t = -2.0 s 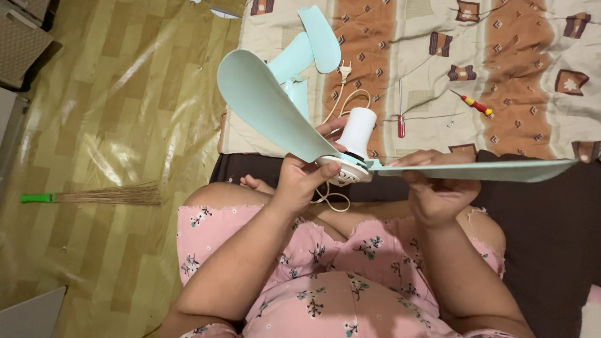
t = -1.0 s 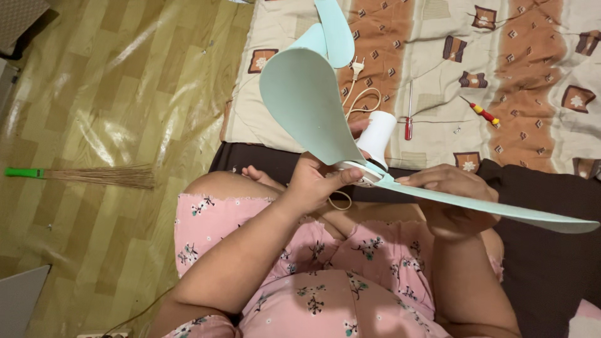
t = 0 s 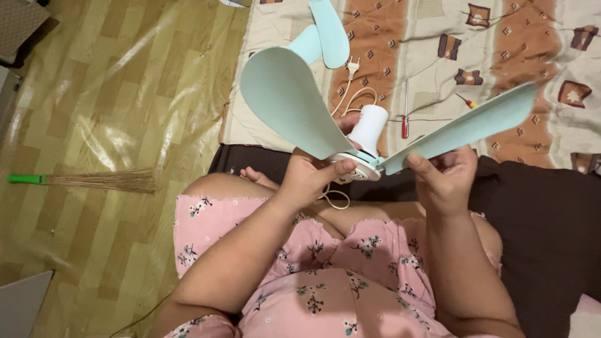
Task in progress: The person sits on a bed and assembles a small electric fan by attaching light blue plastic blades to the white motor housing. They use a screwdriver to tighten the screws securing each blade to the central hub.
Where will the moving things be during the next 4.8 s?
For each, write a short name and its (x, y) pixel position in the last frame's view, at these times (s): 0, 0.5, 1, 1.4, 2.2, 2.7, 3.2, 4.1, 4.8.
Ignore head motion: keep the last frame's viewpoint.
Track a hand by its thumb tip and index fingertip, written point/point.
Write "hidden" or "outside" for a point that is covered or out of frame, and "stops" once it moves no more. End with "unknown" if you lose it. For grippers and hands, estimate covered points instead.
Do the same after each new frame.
light blue fan blade: (463, 130) (478, 207) (468, 222) (481, 189) (475, 164) (480, 177) (486, 140) (479, 187) (483, 183)
left hand: (354, 165)/(350, 123) (356, 170)/(356, 131) (359, 172)/(355, 128) (359, 173)/(357, 131) (357, 163)/(349, 126) (359, 167)/(352, 128) (359, 162)/(351, 124) (360, 169)/(353, 128) (363, 172)/(359, 133)
right hand: (415, 158)/(428, 144) (417, 184)/(424, 179) (418, 194)/(420, 184) (410, 179)/(423, 175) (379, 167)/(387, 156) (390, 164)/(394, 165) (395, 160)/(401, 157) (395, 165)/(395, 164) (378, 167)/(391, 160)

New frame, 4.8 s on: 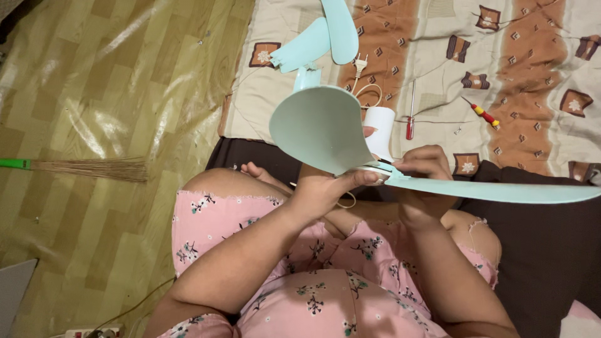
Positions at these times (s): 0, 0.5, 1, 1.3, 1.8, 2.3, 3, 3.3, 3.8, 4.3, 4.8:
small white electric fan: (377, 141) (376, 135) (374, 131) (375, 133) (378, 134) (373, 154) (374, 149) (374, 146) (378, 146) (379, 142) (382, 130)
light blue fan blade: (494, 192) (493, 163) (493, 155) (490, 161) (485, 125) (380, 87) (365, 75) (370, 73) (369, 71) (344, 72) (310, 98)
left hand: (373, 176)/(369, 136) (365, 165)/(362, 125) (361, 156)/(356, 118) (362, 157)/(358, 125) (360, 159)/(354, 122) (342, 147)/(345, 133) (344, 153)/(339, 134) (341, 150)/(339, 136) (359, 194)/(355, 172) (343, 162)/(329, 125) (358, 169)/(350, 131)
right hand: (387, 171)/(400, 164) (387, 168)/(399, 156) (381, 164)/(396, 152) (379, 167)/(395, 154) (389, 162)/(403, 151) (389, 164)/(406, 152) (395, 159)/(406, 149) (396, 157)/(407, 148) (396, 153)/(407, 144) (397, 149)/(407, 139) (396, 154)/(406, 144)

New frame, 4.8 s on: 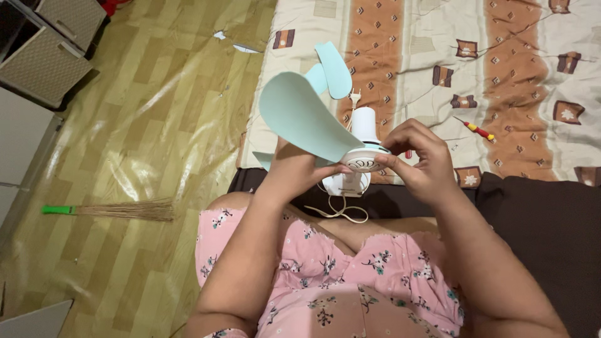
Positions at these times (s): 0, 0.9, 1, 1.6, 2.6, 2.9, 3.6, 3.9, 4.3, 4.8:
small white electric fan: (364, 139) (363, 135) (363, 132) (355, 131) (360, 134) (370, 144) (376, 148) stops
light blue fan blade: (302, 117) (289, 127) (289, 127) (276, 134) (280, 134) (291, 149) (294, 158) (299, 164) (302, 166) (308, 177)
light blue fan blade: (335, 69) (335, 69) (335, 69) (332, 71) (454, 86) (511, 130) (487, 148) (484, 146) (474, 131) (493, 176)
left hand: (348, 173)/(338, 142) (348, 171)/(350, 141) (347, 169)/(350, 140) (332, 161)/(344, 138) (342, 171)/(348, 141) (349, 172)/(365, 148) (351, 179)/(370, 158) (351, 183)/(372, 161) (355, 184)/(375, 160) (359, 186)/(377, 161)
right hand: (378, 157)/(386, 149) (376, 158)/(383, 143) (391, 125)/(392, 116) (342, 91)/(351, 92) (477, 91)/(487, 86) (541, 131)/(554, 114) (514, 148)/(518, 138) (510, 146)/(513, 133) (425, 164)/(439, 148) (447, 182)/(427, 179)

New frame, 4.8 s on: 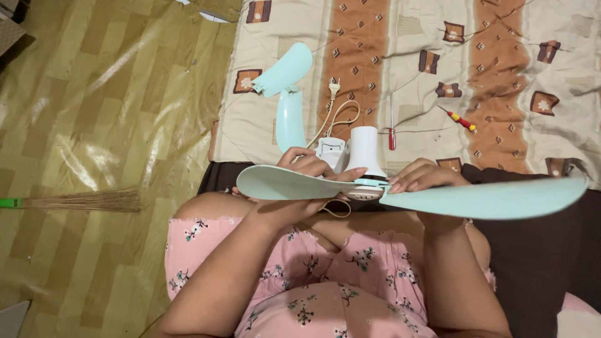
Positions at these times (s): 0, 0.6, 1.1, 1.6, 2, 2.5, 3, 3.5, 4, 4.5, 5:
light blue fan blade: (488, 200) (479, 183) (465, 149) (463, 170) (471, 228) (478, 204) (467, 144) (465, 238) (455, 210) (484, 175) (478, 220)
left hand: (342, 193)/(362, 168) (347, 192)/(364, 168) (345, 192)/(363, 168) (340, 190)/(358, 164) (339, 191)/(357, 165) (341, 190)/(359, 165) (333, 187)/(359, 166) (334, 186)/(357, 163) (338, 189)/(358, 165) (336, 183)/(355, 158) (332, 178)/(357, 161)
right hand: (435, 194)/(414, 187) (412, 192)/(411, 181) (405, 179)/(411, 171) (398, 177)/(406, 175) (404, 206)/(402, 191) (414, 190)/(405, 182) (402, 175)/(405, 168) (409, 213)/(403, 195) (397, 188)/(395, 185) (406, 178)/(413, 171) (410, 198)/(405, 188)

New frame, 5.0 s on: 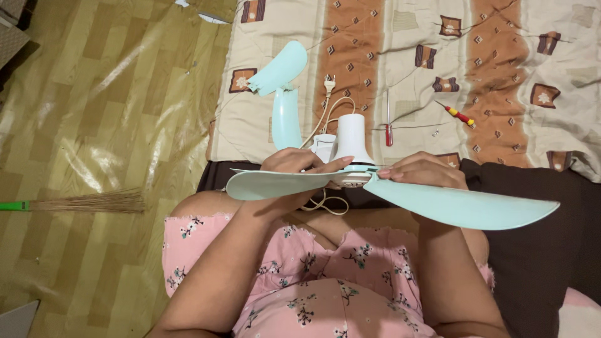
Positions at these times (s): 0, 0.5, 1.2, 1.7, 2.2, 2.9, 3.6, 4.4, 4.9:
small white electric fan: (351, 144) (354, 146) (354, 144) (354, 142) (356, 150) (364, 156) (364, 155) (358, 154) (358, 152)
light blue fan blade: (276, 185) (275, 188) (278, 211) (287, 225) (300, 235) (440, 251) (460, 145) (452, 224) (446, 149)
light blue fan blade: (462, 207) (466, 200) (465, 151) (444, 100) (378, 142) stops
left hand: (327, 174)/(350, 156) (337, 182)/(352, 159) (337, 180)/(351, 155) (334, 181)/(352, 158) (336, 187)/(362, 164) (363, 177)/(351, 178) (361, 177)/(351, 174) (348, 180)/(360, 166) (341, 178)/(356, 165)
right hand: (403, 191)/(399, 182) (404, 186)/(398, 180) (400, 167)/(406, 164) (411, 139)/(419, 129) (413, 142)/(414, 135) (399, 205)/(406, 195) (408, 183)/(400, 176) (389, 195)/(391, 184) (394, 180)/(391, 170)

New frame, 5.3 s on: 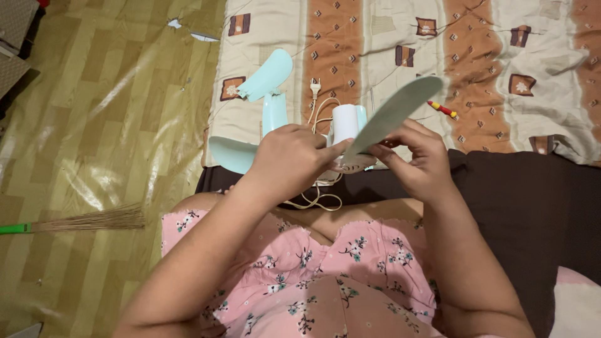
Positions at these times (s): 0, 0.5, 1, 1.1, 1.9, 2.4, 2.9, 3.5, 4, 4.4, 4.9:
small white electric fan: (346, 131) (345, 123) (348, 126) (348, 128) (350, 129) (350, 128) (359, 129) (357, 130) (360, 132) stops
light blue fan blade: (396, 111) (341, 149) (299, 142) (285, 154) (268, 164) (261, 162) (286, 180) (429, 184) (438, 222) (429, 235) (459, 147)
left hand: (333, 168)/(347, 145) (330, 165)/(325, 151) (328, 155)/(327, 139) (331, 159)/(333, 151) (332, 167)/(342, 142) (333, 164)/(339, 138) (337, 166)/(350, 144) (346, 159)/(366, 142) (352, 161)/(354, 153) (336, 210)/(352, 161) (349, 162)/(354, 157)
right hand: (379, 150)/(376, 142) (362, 155)/(374, 142) (356, 151)/(367, 138) (355, 153)/(363, 142) (347, 161)/(358, 135) (384, 117)/(381, 120) (353, 166)/(356, 141) (381, 171)/(383, 156) (387, 184)/(390, 170) (389, 193)/(386, 178) (394, 152)/(396, 151)

